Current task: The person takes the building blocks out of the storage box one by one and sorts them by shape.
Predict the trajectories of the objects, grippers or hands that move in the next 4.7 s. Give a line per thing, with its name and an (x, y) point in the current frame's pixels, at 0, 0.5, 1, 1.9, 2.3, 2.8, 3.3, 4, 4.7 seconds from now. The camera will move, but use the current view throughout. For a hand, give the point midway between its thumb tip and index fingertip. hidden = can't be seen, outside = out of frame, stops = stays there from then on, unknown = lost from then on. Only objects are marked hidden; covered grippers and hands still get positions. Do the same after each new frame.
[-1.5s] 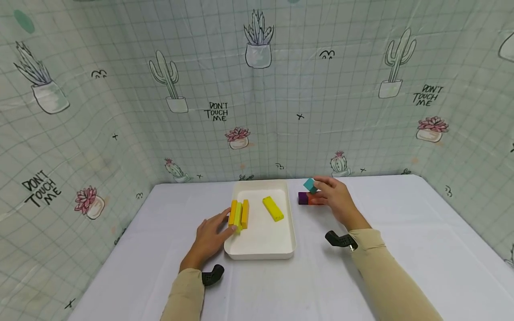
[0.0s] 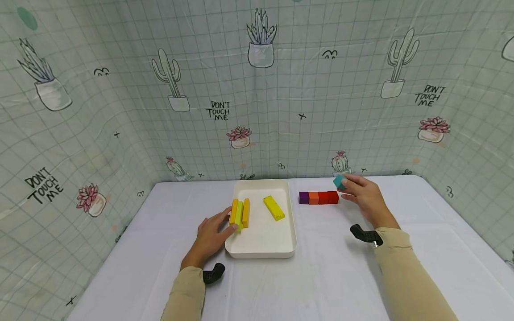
teal cube: (340, 182) (346, 187) (347, 190) (343, 195) stops
right hand: (343, 177) (349, 181) (350, 184) (344, 191) (343, 191) (343, 193) (346, 189) (318, 185) (283, 186)

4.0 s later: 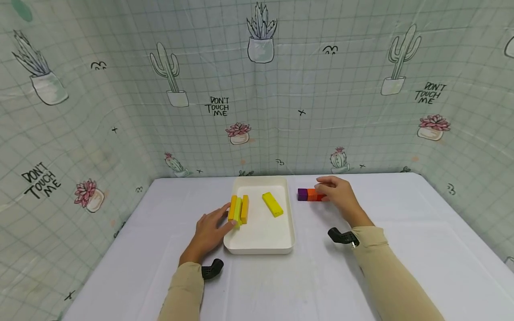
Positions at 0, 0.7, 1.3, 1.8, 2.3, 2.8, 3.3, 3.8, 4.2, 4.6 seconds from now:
right hand: (317, 182) (282, 183) (273, 191) (270, 196) (265, 199) (265, 203) (264, 204) (265, 205) (264, 204) (264, 201)

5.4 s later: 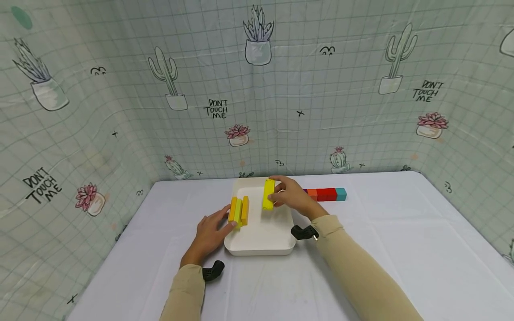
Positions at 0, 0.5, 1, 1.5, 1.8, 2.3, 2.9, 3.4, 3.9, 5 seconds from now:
long lemon-yellow block: (268, 194) (278, 190) (285, 192) (294, 193) (300, 195) (311, 194) (313, 206) (313, 214) (309, 217) (310, 218)
right hand: (269, 187) (280, 182) (287, 183) (296, 184) (302, 186) (314, 186) (316, 196) (314, 203) (311, 207) (312, 208)

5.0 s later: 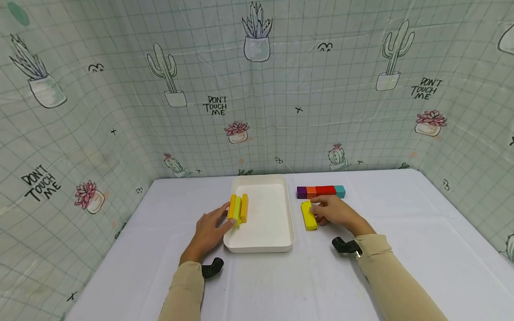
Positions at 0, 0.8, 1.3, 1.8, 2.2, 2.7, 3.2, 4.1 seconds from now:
right hand: (311, 205) (314, 201) (308, 195) (288, 190) (276, 188) (264, 191) (254, 195) (247, 201)

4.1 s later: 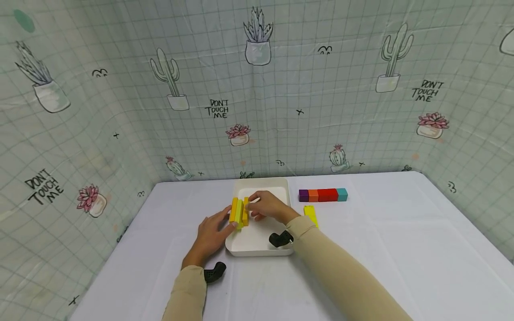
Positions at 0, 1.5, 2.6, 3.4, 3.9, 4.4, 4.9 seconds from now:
long orange-yellow block: (246, 211) (248, 212) (266, 203) (297, 197) (310, 196) (318, 197) (325, 201)
right hand: (249, 203) (250, 206) (269, 196) (299, 191) (312, 190) (321, 191) (327, 194)

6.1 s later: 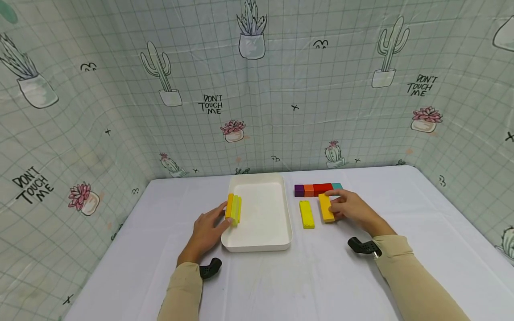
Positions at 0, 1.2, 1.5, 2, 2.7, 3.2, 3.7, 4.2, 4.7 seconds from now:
long orange-yellow block: (326, 208) (318, 212) (317, 213) stops
right hand: (327, 200) (318, 204) (319, 205) (320, 207) (313, 197) (295, 190) (276, 189) (264, 191) (253, 194)

